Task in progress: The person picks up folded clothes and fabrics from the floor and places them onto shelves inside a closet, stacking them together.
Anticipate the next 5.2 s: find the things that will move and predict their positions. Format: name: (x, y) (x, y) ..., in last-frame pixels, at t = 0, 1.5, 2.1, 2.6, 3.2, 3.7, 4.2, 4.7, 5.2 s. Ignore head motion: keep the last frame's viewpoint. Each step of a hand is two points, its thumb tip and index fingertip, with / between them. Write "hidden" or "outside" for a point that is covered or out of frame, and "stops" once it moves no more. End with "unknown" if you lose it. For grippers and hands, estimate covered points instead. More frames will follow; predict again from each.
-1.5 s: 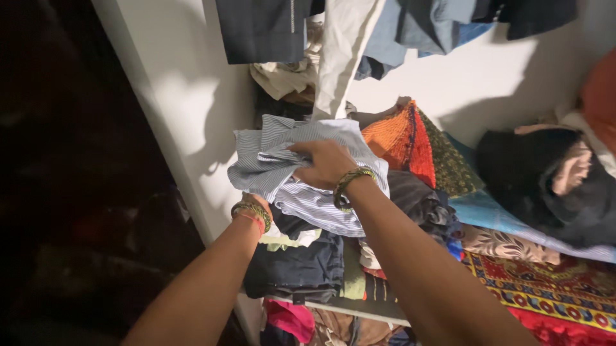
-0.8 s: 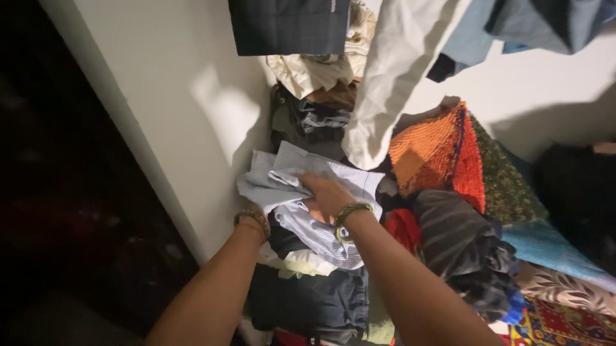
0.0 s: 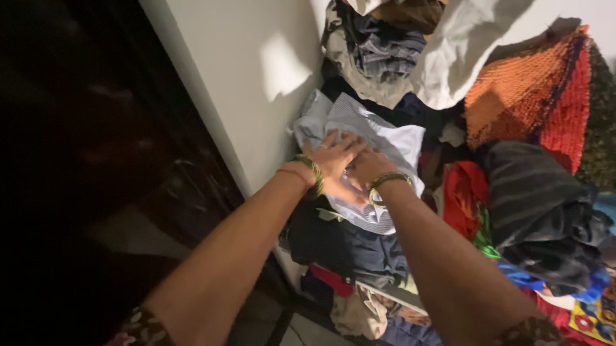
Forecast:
left hand: (351, 208)/(364, 144) (329, 200)/(331, 147) (321, 189)/(329, 150) (319, 222)/(323, 181) (403, 250)/(408, 224) outside outside unknown
right hand: (341, 174)/(344, 144) (337, 207)/(334, 153) (344, 215)/(332, 156) (374, 227)/(365, 182) (508, 278)/(504, 235) outside outside unknown

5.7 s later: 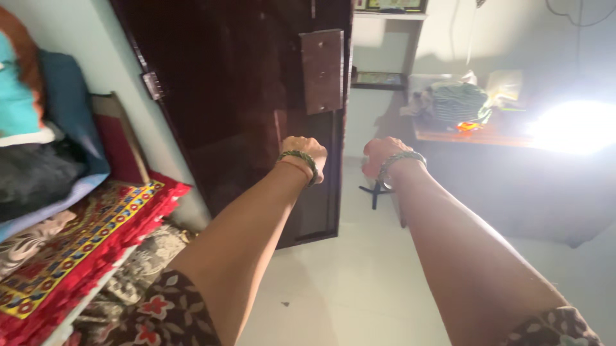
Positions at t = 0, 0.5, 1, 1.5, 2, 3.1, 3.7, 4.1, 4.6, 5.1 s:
green striped and pale pink clothes bundle: (454, 103) (454, 103) (454, 103) (454, 103) (454, 103) (454, 103) (454, 103) (455, 102) (456, 104) (463, 90)
left hand: (311, 174)/(310, 168) (395, 153)/(392, 146) (426, 127)/(424, 126) (443, 97)/(440, 95) (461, 84)/(459, 81) (461, 78)/(458, 77) (452, 94)/(449, 83) (450, 108)/(449, 85) (446, 97)/(446, 98) (461, 72)/(460, 73)
right hand: (367, 170)/(366, 153) (445, 158)/(441, 147) (475, 139)/(474, 134) (480, 105)/(483, 98) (491, 98)/(494, 85) (495, 83)/(493, 75) (471, 86)/(467, 84) (465, 91)/(466, 92) (463, 98)/(464, 92) (480, 80)/(476, 71)

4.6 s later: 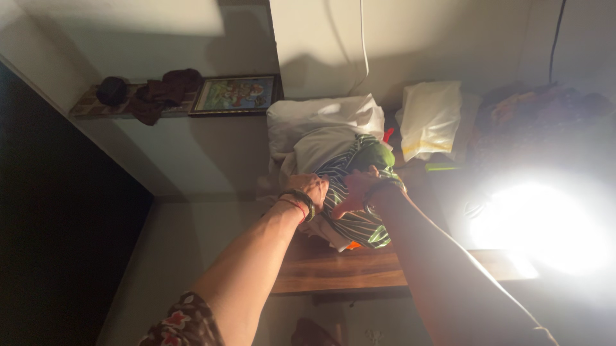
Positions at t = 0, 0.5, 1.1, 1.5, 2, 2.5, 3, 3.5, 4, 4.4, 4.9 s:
green striped and pale pink clothes bundle: (342, 192) (349, 173) (343, 183) (343, 182) (344, 180) (342, 176) (342, 158) (362, 146) (325, 177) (272, 233) outside
left hand: (318, 192)/(320, 190) (330, 159)/(333, 153) (321, 226)/(332, 170) (339, 255)/(348, 182) (337, 217)/(341, 183) (343, 239)/(344, 178) (330, 185)/(343, 152) (345, 151)/(356, 112) (299, 162)/(308, 124) (232, 226)/(240, 174) outside
right hand: (340, 216)/(348, 185) (371, 169)/(363, 144) (362, 224)/(347, 178) (362, 210)/(349, 181) (361, 241)/(350, 182) (356, 212)/(355, 183) (376, 187)/(366, 156) (384, 167)/(382, 96) (333, 160)/(340, 121) (272, 223)/(269, 169) outside

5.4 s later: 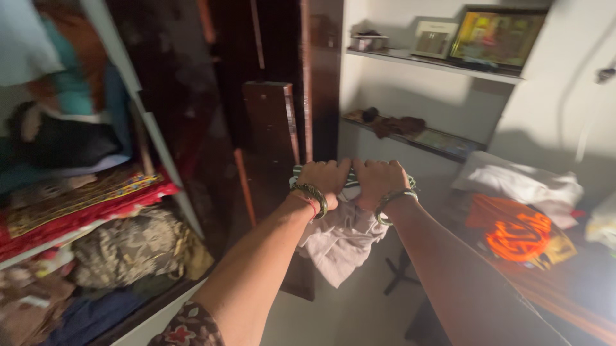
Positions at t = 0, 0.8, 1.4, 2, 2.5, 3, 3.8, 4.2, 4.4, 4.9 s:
green striped and pale pink clothes bundle: (346, 211) (251, 263) (126, 336) outside outside outside outside outside outside (25, 179)
left hand: (331, 197)/(342, 168) (221, 248)/(221, 216) (77, 333)/(65, 278) outside outside outside outside outside outside (18, 167)/(22, 148)
right hand: (356, 197)/(360, 168) (252, 237)/(245, 210) (131, 299)/(99, 264) outside outside outside outside outside outside (36, 160)/(32, 144)

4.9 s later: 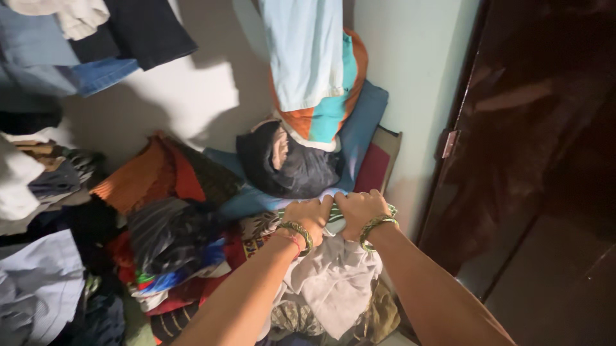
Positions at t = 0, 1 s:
green striped and pale pink clothes bundle: (331, 252) (336, 199)
left hand: (318, 231)/(325, 207) (332, 181)/(344, 164)
right hand: (348, 230)/(341, 205) (354, 186)/(357, 168)

